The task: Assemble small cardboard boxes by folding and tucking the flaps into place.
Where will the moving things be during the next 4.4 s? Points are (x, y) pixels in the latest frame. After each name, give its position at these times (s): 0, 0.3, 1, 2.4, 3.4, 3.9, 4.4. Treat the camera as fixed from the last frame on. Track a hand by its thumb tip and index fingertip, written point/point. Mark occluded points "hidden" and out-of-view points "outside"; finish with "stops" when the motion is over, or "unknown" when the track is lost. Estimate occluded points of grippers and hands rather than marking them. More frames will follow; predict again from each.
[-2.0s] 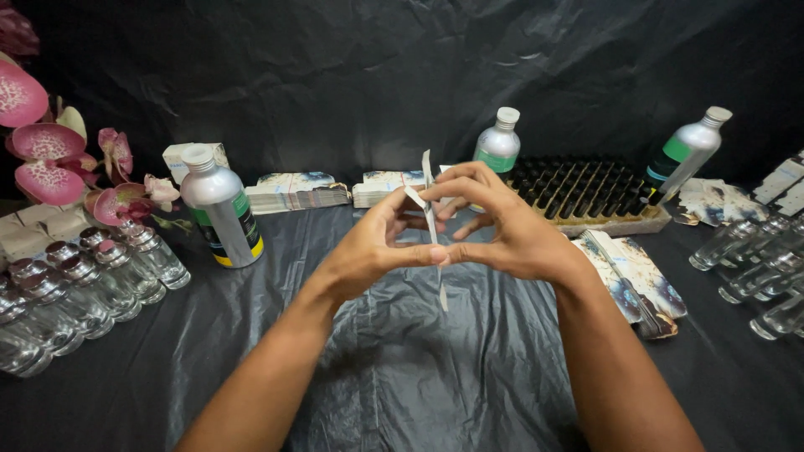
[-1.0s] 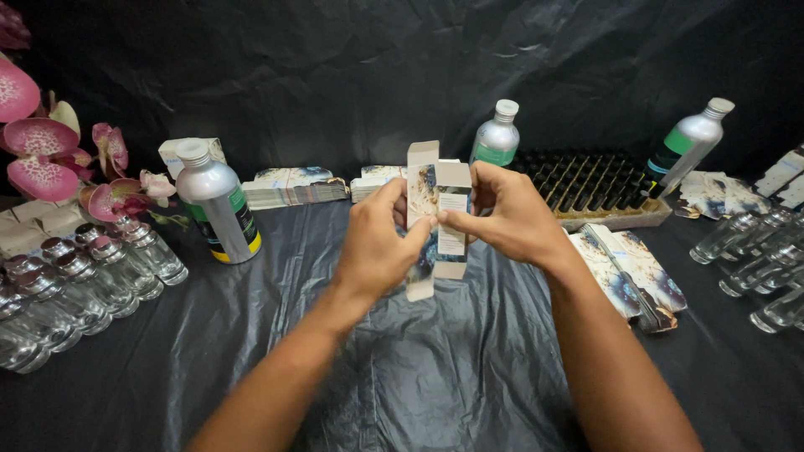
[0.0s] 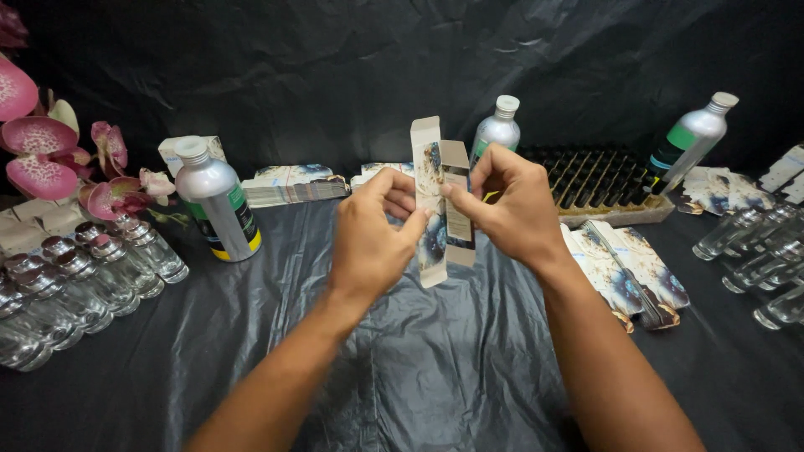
marble-patterned cardboard box: (441, 205) (448, 200) (435, 200) (451, 228) (459, 259) stops
left hand: (426, 211)/(416, 191) (426, 199)/(417, 177) (416, 198)/(407, 186) (456, 261)/(449, 216) (467, 269)/(463, 231) stops
right hand: (448, 188)/(474, 192) (467, 179)/(478, 181) (455, 190)/(471, 189) (517, 129)/(485, 144) (471, 194)/(463, 185) stops

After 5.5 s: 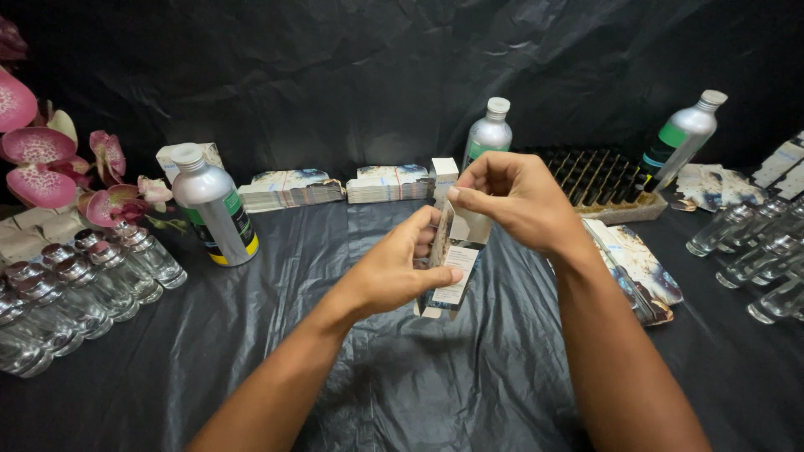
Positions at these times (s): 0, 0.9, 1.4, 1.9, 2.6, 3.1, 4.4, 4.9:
marble-patterned cardboard box: (452, 259) (439, 231) (448, 247) (447, 255) (452, 263) stops
left hand: (461, 274)/(456, 233) (444, 242)/(429, 196) (442, 257)/(424, 181) (455, 284)/(447, 244) (471, 278)/(457, 237) (473, 279)/(458, 233) (472, 283)/(458, 238) (470, 284)/(457, 240)
right hand: (450, 201)/(452, 190) (457, 212)/(456, 171) (446, 265)/(444, 215) (480, 154)/(463, 171) (462, 201)/(454, 193) (462, 201)/(450, 193) (451, 203)/(448, 197) (458, 211)/(448, 189)

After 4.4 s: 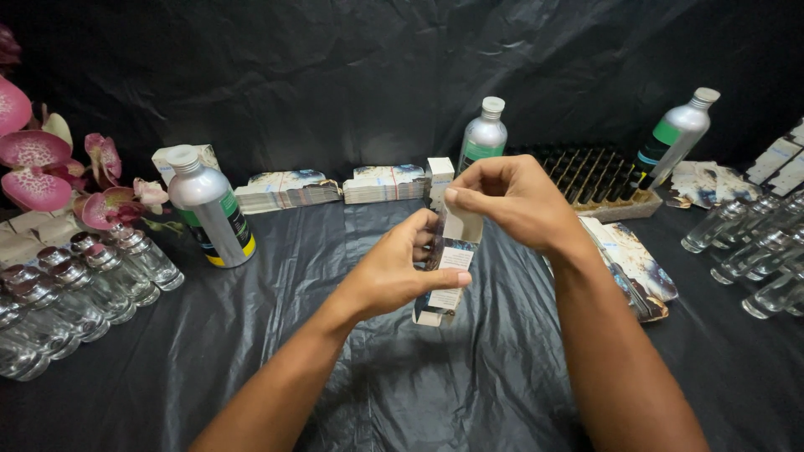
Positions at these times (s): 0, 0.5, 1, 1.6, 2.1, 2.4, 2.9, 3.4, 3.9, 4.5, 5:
marble-patterned cardboard box: (448, 264) (447, 264) (451, 235) (444, 238) (441, 252) (442, 251) (439, 251) (440, 251) (439, 250) (436, 236) (455, 248)
left hand: (467, 281)/(454, 237) (466, 282)/(453, 239) (459, 267)/(429, 177) (455, 251)/(441, 183) (455, 244)/(434, 203) (454, 243)/(427, 201) (453, 243)/(437, 193) (456, 245)/(443, 193) (457, 238)/(442, 199) (433, 237)/(404, 190) (454, 276)/(451, 226)
right hand: (446, 202)/(443, 196) (454, 210)/(443, 188) (481, 147)/(487, 136) (466, 190)/(456, 191) (449, 197)/(446, 183) (448, 206)/(446, 194) (445, 211)/(447, 202) (446, 207)/(450, 204) (452, 220)/(448, 206) (463, 237)/(461, 175) (466, 217)/(468, 166)

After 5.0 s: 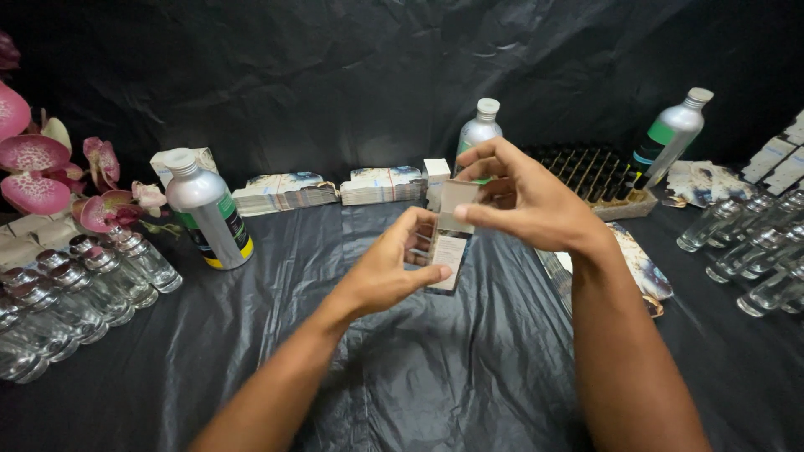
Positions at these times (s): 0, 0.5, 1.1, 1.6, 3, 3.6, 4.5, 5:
marble-patterned cardboard box: (448, 249) (488, 242) (516, 241) (505, 244) (436, 272) (434, 274) (437, 267) (437, 268)
small glass perfume bottle with black cap: hidden hidden hidden (553, 177) (438, 253) hidden hidden hidden
left hand: (448, 276)/(445, 226) (493, 259)/(484, 222) (520, 253)/(512, 221) (511, 256)/(501, 223) (444, 288)/(432, 248) (441, 287)/(434, 251) (442, 278)/(419, 236) (440, 277)/(425, 237)
right hand: (459, 217)/(460, 167) (504, 200)/(499, 188) (542, 204)/(538, 193) (563, 165)/(564, 154) (436, 244)/(435, 233) (432, 256)/(434, 254) (450, 260)/(457, 234) (449, 266)/(442, 247)

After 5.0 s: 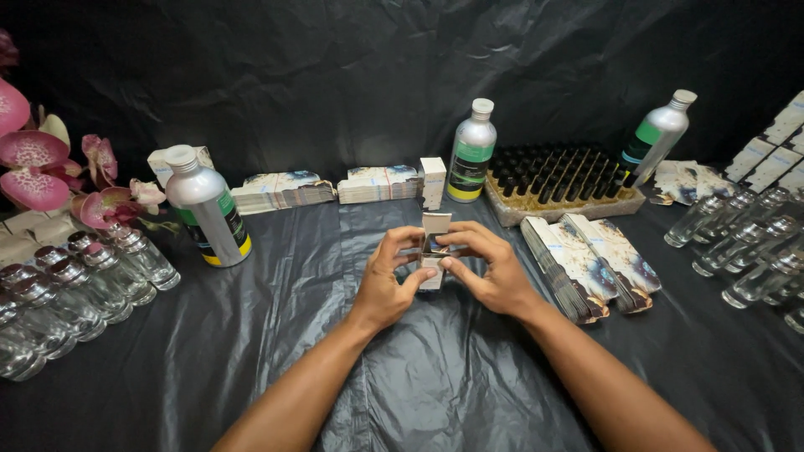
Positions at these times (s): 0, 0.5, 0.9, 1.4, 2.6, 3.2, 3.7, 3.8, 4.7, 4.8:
marble-patterned cardboard box: (432, 261) (432, 262) (432, 263) (433, 264) (430, 260) (404, 230) (405, 186) stops
left hand: (435, 270)/(420, 231) (435, 268)/(422, 232) (436, 269)/(432, 241) (434, 266)/(430, 241) (452, 283)/(430, 230) (408, 236)/(398, 197) (406, 190)/(400, 159) (407, 188)/(402, 158) (415, 190)/(410, 157) (414, 190)/(409, 158)
right hand: (444, 259)/(438, 240) (448, 248)/(438, 231) (446, 250)/(436, 238) (444, 233)/(438, 223) (434, 262)/(436, 239) (461, 223)/(456, 213) (439, 186)/(421, 156) (439, 186)/(421, 159) (435, 180)/(422, 168) (434, 181)/(422, 168)

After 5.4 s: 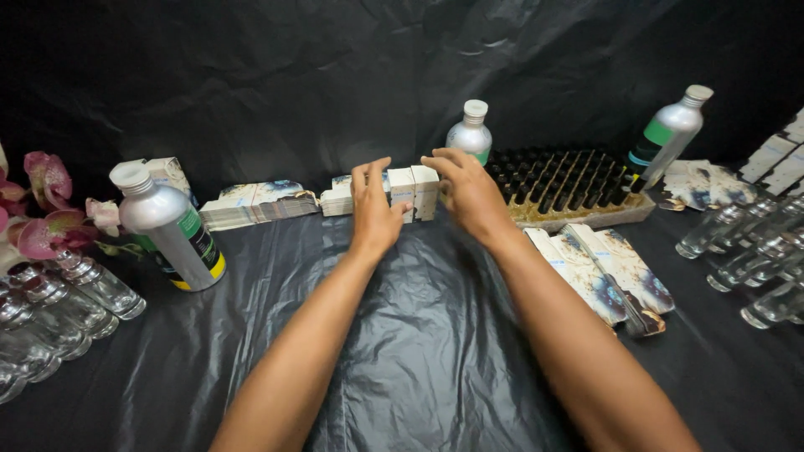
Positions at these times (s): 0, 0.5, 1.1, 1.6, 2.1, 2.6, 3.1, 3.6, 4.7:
flat marble-patterned cardboard box: (624, 267) (624, 267) (624, 267) (623, 268) (629, 251) (486, 239) (385, 244) (390, 237) (388, 232)
left hand: (410, 206)/(389, 159) (503, 218)/(500, 213) (602, 283)/(606, 279) (592, 293)/(606, 281) (635, 236)/(602, 228) (519, 261)/(489, 217) (392, 254)/(382, 232) (379, 246)/(369, 239) (366, 227)/(365, 222)
right hand: (442, 184)/(422, 165) (504, 209)/(512, 207) (625, 279)/(650, 268) (626, 279)/(644, 269) (640, 242)/(653, 232) (502, 291)/(483, 218) (393, 253)/(412, 177) (387, 238)/(399, 227) (407, 209)/(413, 210)

